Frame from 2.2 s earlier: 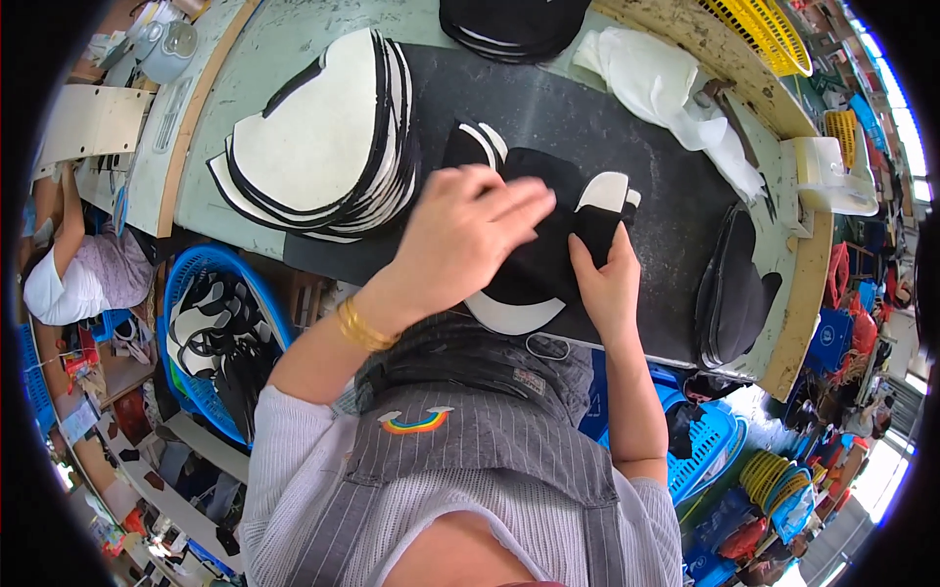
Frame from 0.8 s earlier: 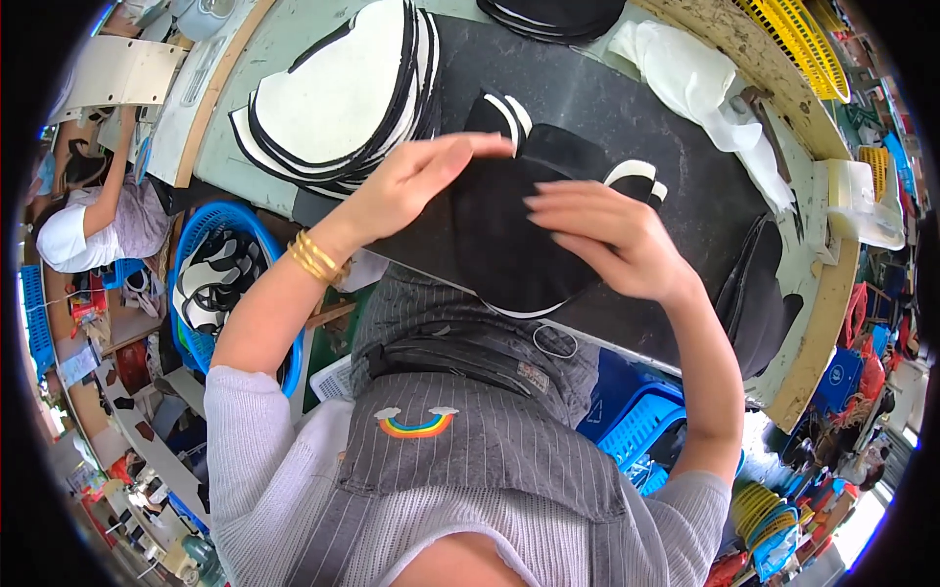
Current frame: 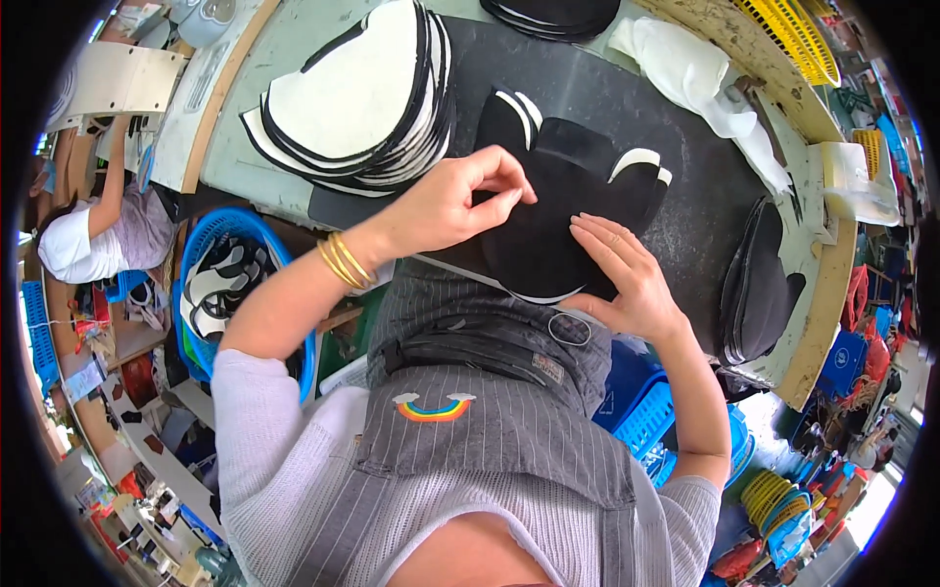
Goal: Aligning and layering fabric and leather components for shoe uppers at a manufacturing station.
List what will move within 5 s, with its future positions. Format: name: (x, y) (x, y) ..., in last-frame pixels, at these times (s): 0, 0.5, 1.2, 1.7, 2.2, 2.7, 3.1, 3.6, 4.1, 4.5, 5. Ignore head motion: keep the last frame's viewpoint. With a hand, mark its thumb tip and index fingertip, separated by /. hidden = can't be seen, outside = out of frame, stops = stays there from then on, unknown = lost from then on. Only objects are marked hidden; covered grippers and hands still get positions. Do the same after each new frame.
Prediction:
black fabric shoe upper piece: (546, 220) (560, 208) (599, 172) (578, 148) (588, 209) (573, 195) (563, 213) (572, 208) stops
left hand: (516, 206)/(521, 198) (491, 256)/(504, 241) (562, 156)/(556, 133) (550, 260)/(544, 231) (500, 207)/(561, 187) (504, 240)/(550, 214) (505, 232)/(564, 197) (482, 216)/(546, 210) (500, 248)/(538, 239) (495, 257)/(536, 260) (485, 272)/(510, 273)
right hand: (569, 303)/(578, 228) (556, 321)/(554, 303) (589, 230)/(653, 168) (619, 142)/(624, 140) (560, 282)/(551, 251) (585, 272)/(586, 229) (600, 271)/(582, 223) (590, 292)/(571, 253) (592, 292)/(581, 264) (592, 292)/(586, 277) (599, 316)/(592, 303)

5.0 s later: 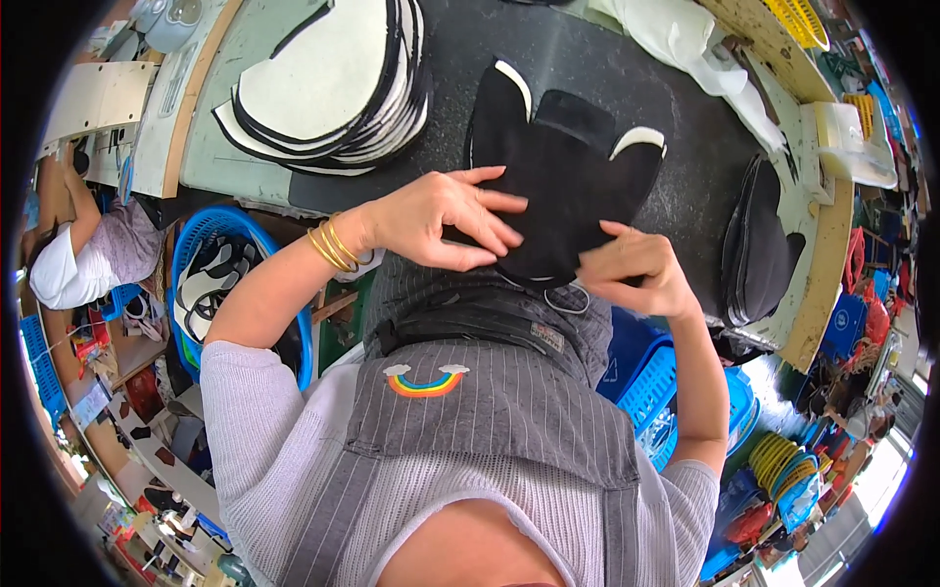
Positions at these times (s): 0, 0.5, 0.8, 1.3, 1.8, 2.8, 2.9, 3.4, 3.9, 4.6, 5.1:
white-lined shoe upper with black edge: (320, 82) (320, 82) (320, 82) (320, 82) (295, 72) (558, 168) (547, 175) stops
translucent white toe reinforcement sheet: hidden hidden hidden hidden hidden (716, 61) (722, 50) (673, 168) (562, 144) (607, 234) (564, 200)
left hand: (476, 252)/(502, 250) (505, 117)/(517, 69) (537, 189)/(525, 103) (525, 208)/(532, 165) (346, 106)/(338, 97) (543, 276)/(555, 251) (556, 266)/(559, 229) (605, 161)/(607, 141) (557, 205)/(576, 181) (602, 221)/(619, 208) (610, 242)/(588, 243)
right hand: (598, 288)/(589, 276) (517, 287)/(475, 195) (557, 357)/(523, 286) (616, 126)/(629, 66) (438, 102)/(434, 82) (713, 52)/(735, 53) (725, 45)/(739, 47) (659, 200)/(684, 185) (581, 214)/(580, 201) (622, 223)/(632, 218) (671, 239)/(667, 227)

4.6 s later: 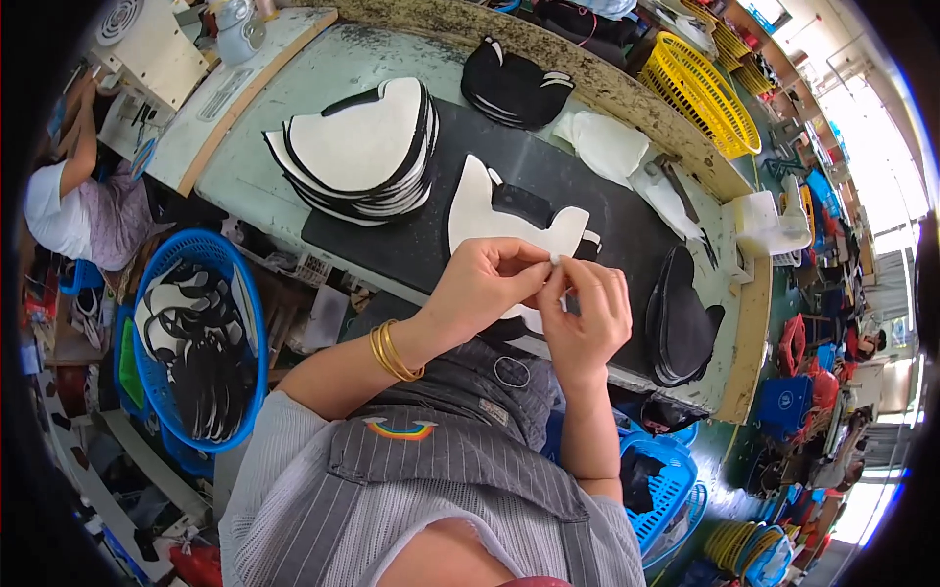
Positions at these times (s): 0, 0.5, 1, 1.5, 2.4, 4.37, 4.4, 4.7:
translucent white toe reinforcement sheet: (549, 276) (523, 244) (445, 295) (501, 335) (501, 324) (519, 352) (524, 350) (526, 349)
clear backing film: hidden (578, 272) (587, 383) hidden hidden hidden hidden hidden
left hand: (546, 265)/(558, 260) (552, 265)/(538, 270) (445, 271)/(432, 270) (498, 313)/(508, 297) (499, 318)/(507, 311) (498, 272)/(505, 258) (487, 259)/(494, 241) (549, 317)/(549, 307)
right hand: (560, 271)/(567, 260) (593, 275)/(590, 268) (607, 392)/(612, 389) (529, 319)/(533, 313) (542, 296)/(532, 288) (553, 328)/(536, 320) (560, 327)/(541, 319) (552, 315)/(537, 319)

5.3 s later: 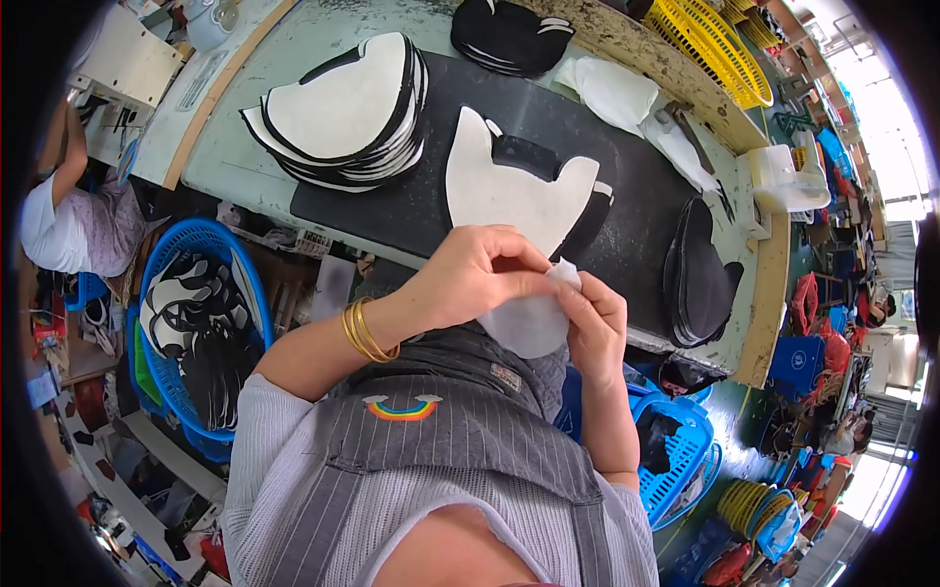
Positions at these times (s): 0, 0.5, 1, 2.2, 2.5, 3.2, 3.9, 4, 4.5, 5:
translucent white toe reinforcement sheet: (529, 318) (531, 308) (513, 246) (503, 249) (506, 238) (511, 238) (508, 232) (500, 240) (505, 232) (510, 253)
left hand: (548, 283)/(550, 269) (485, 223)/(488, 226) (476, 222)/(479, 213) (450, 270)/(478, 249) (461, 259)/(477, 246) (470, 264)/(480, 246) (461, 254)/(477, 236) (455, 229)/(469, 202) (462, 256)/(475, 238) (464, 231)/(476, 211)
right hand: (564, 280)/(544, 282) (575, 288)/(560, 290) (547, 247)/(547, 245) (516, 286)/(524, 264) (491, 287)/(500, 260) (498, 269)/(502, 255) (509, 264)/(506, 252) (510, 262)/(508, 252) (505, 257)/(505, 250) (515, 300)/(512, 264)

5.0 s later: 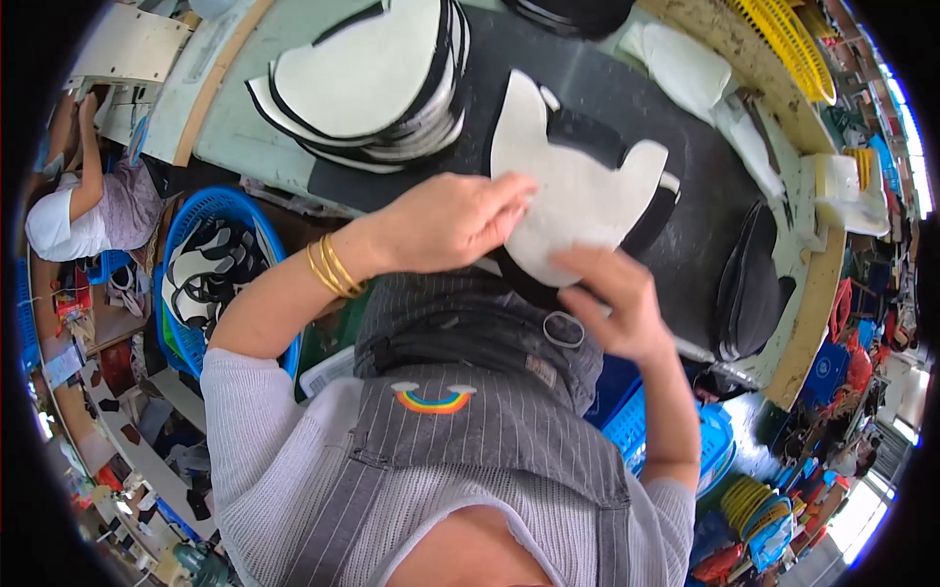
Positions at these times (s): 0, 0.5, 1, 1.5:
pile of translucent white sheets: (749, 147) (749, 147) (744, 129) (714, 150)
left hand: (510, 220)/(525, 196) (519, 272)/(529, 201) (522, 308)/(572, 279) (614, 263)/(637, 214)
right hand: (563, 303)/(563, 262) (555, 310)/(574, 238) (752, 144)/(770, 137) (696, 178)/(718, 168)

